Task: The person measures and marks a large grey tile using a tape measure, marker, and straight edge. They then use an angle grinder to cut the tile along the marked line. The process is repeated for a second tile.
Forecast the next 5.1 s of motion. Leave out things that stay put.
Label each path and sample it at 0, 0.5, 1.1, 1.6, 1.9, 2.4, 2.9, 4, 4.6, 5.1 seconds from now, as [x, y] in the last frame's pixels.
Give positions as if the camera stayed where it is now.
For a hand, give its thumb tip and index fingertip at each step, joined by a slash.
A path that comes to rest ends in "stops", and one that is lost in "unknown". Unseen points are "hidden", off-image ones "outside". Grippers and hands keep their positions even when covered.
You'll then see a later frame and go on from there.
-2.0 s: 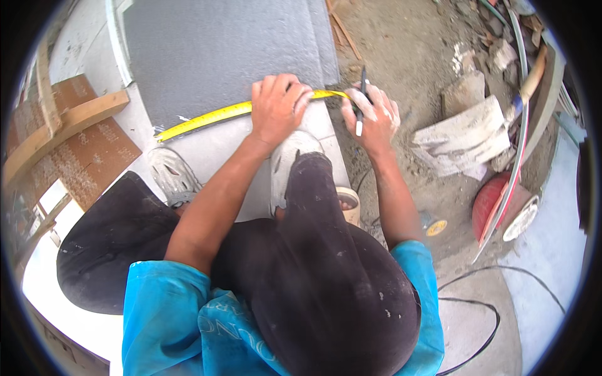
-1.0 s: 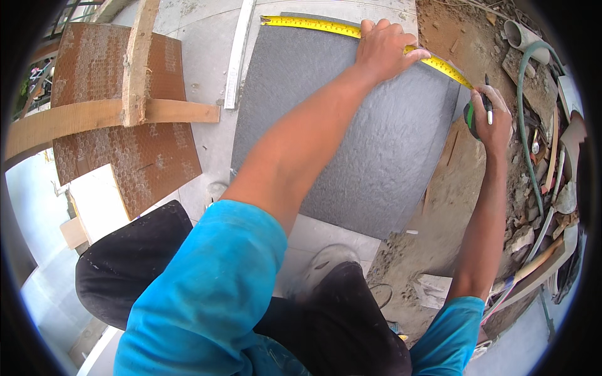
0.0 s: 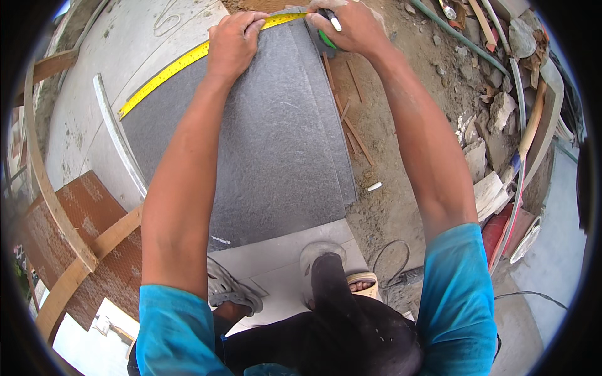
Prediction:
green and black tape measure: [328, 37] [329, 37] [323, 39] [334, 35] [326, 39] [322, 40] [321, 40] [328, 30] [407, 163] [393, 144]
black marker with white end: [329, 16] [330, 16] [330, 20] [380, 17] [342, 16] [331, 16] [329, 16] [340, 16] [411, 135] [409, 127]
left hand: [261, 23]/[263, 16] [262, 22]/[262, 16] [265, 23]/[264, 17] [264, 23]/[263, 17] [263, 24]/[262, 17] [264, 23]/[265, 19] [264, 23]/[263, 17] [265, 21]/[263, 18] [315, 89]/[322, 79] [239, 91]/[224, 57]
right hand: [313, 14]/[315, 11] [314, 15]/[316, 11] [313, 19]/[314, 13] [352, 3]/outside [328, 11]/[330, 17] [317, 12]/[322, 16] [314, 12]/[318, 14] [321, 34]/[326, 7] [409, 146]/[400, 127] [375, 154]/[398, 121]

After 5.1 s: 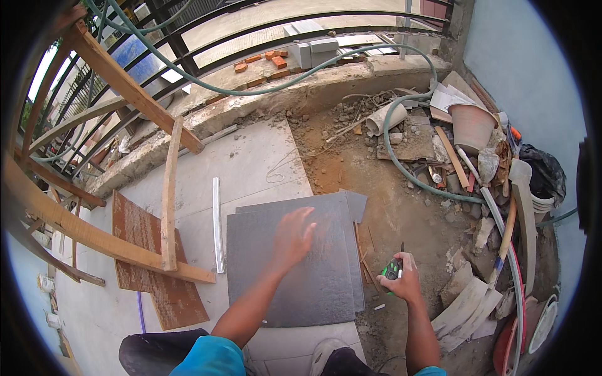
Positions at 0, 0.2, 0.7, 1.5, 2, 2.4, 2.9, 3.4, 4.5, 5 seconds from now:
green and black tape measure: [392, 273] [403, 264] [400, 263] [402, 270] stops
black marker with white end: [402, 260] [411, 255] [408, 255] [380, 326] [370, 330] stops
white metal straight edge: [217, 226] [217, 226] [217, 224] [312, 256] [331, 269] [339, 268] [342, 271] [342, 270] [341, 264] [341, 264]
left hand: [312, 228]/[310, 210] [233, 230]/[221, 222] [222, 246]/[213, 242] [317, 279]/[312, 271] [337, 251]/[318, 243] [340, 242]/[323, 231] [342, 244]/[325, 236] [342, 244]/[320, 229] [345, 249]/[325, 234] [347, 251]/[327, 234]
right hand: [379, 279]/[395, 258] [392, 270]/[406, 252] [391, 268]/[404, 252] [352, 327]/[365, 322] [345, 332]/[355, 330] [336, 326]/[349, 325] [340, 326]/[354, 325] [345, 324]/[357, 325] [344, 326]/[357, 328] [346, 327]/[360, 329]

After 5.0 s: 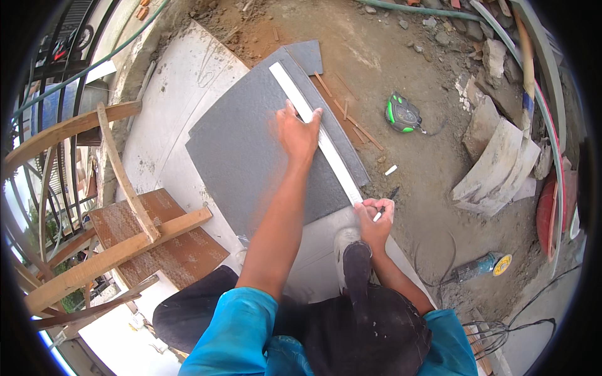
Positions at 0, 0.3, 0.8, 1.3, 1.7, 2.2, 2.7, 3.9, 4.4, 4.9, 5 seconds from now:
black marker with white end: [386, 204] [385, 203] [383, 202] [381, 201] [382, 203] [382, 202] [383, 202] [383, 202] [412, 199] [355, 127] [346, 111]
left hand: [321, 113]/[289, 103] [326, 114]/[299, 97] [330, 128]/[298, 96] [323, 144]/[292, 95] [317, 142]/[286, 94] [317, 138]/[286, 96] [318, 138]/[289, 96] [320, 139]/[290, 95] [322, 143]/[291, 95] stops
right hand: [359, 207]/[376, 205] [359, 205]/[376, 203] [357, 202]/[374, 200] [354, 203]/[371, 201] [355, 204]/[370, 203] [358, 203]/[371, 202] [359, 203]/[372, 202] [361, 202]/[371, 202] [397, 198]/[402, 189] [346, 136]/[342, 119] [341, 117]/[336, 102]

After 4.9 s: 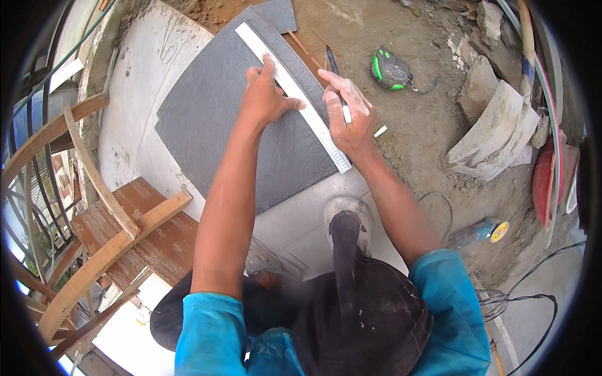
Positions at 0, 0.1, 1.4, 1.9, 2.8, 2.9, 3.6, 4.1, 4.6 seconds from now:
black marker with white end: [339, 85] [327, 68] [325, 96] [371, 176] [389, 167] [387, 164] [379, 151] stops
white metal straight edge: [294, 95] [295, 95] [300, 99] [300, 102] [280, 85] [276, 80] [278, 73] stops
left hand: [302, 109]/[261, 59] [303, 109]/[263, 58] [302, 104]/[263, 54] [299, 101]/[261, 55] [279, 71]/[244, 48] [276, 66]/[241, 43] [278, 58]/[244, 38] stops
right hand: [328, 95]/[322, 77] [321, 74]/[313, 57] [326, 104]/[324, 90] [369, 181]/[369, 173] [389, 176]/[391, 165] [388, 173]/[389, 162] [379, 158]/[381, 146] stops

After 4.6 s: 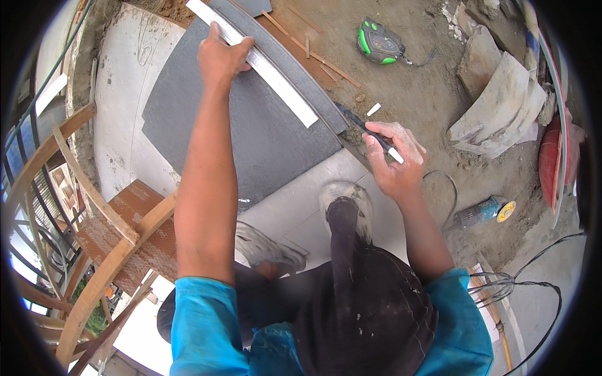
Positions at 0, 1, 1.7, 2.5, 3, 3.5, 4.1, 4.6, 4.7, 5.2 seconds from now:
black marker with white end: [371, 133] [305, 46] [225, 7] [324, 43] [304, 76] [406, 40] [427, 119] [401, 116] [397, 116] [268, 107]
small white marker cap: [373, 110] [373, 110] [373, 110] [373, 110] [373, 110] [374, 105] [374, 100] [366, 108] [364, 108] [233, 123]
white metal straight edge: [256, 57] [255, 59] [256, 57] [224, 91] [211, 108] stops
left hand: [251, 41]/[215, 27] [251, 43]/[215, 29] [254, 41]/[215, 26] [218, 81]/[187, 71] [283, 84]/[280, 69] [373, 115]/[366, 107] [375, 111]/[372, 100] [366, 117]/[364, 107] [361, 118]/[359, 110] [232, 136]/[230, 122]
right hand: [371, 137]/[370, 126] [305, 54]/[303, 42] [226, 12]/[224, 6] [332, 63]/[322, 57] [314, 96]/[313, 79] [391, 53]/[409, 50] [437, 130]/[434, 117] [411, 126]/[407, 114] [405, 124]/[403, 111] [365, 39]/[371, 10]

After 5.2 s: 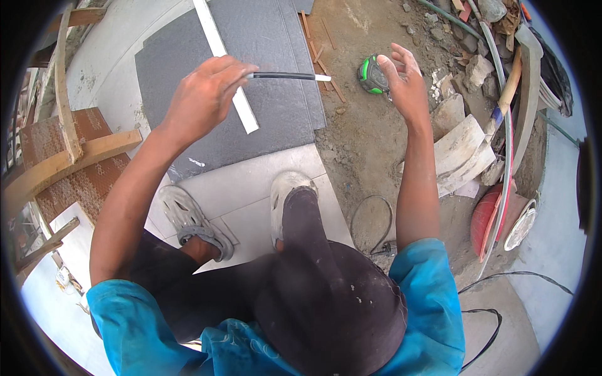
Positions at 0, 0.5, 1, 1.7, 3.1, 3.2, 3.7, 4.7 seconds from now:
green and black tape measure: [374, 75] [341, 57] [65, 287] [151, 250] [132, 254] stops
black marker with white end: [287, 75] [40, 208] [74, 280] [152, 263] hidden hidden hidden hidden
small white marker cap: [247, 75] [64, 222] [81, 296] hidden hidden hidden hidden hidden
large grey tile: [226, 85] [226, 85] [226, 85] [226, 85] [226, 85] [232, 83] [211, 90] [215, 89]
large grey tile: [308, 58] [308, 58] [308, 58] [308, 58] [308, 58] [309, 61] [290, 64] [278, 41]
left hand: [243, 84]/[249, 72] [70, 219]/[64, 211] [89, 271]/[86, 272] [156, 250]/[159, 249] [175, 159]/[160, 144] [175, 158]/[160, 145] [170, 158]/[150, 146] [163, 153]/[160, 147]
right hand: [374, 67]/[387, 51] [334, 78]/[365, 36] [91, 275]/[60, 269] [246, 91]/[243, 83] [320, 41]/[327, 36] [320, 41]/[328, 34] [295, 45]/[311, 28] [280, 107]/[285, 91]

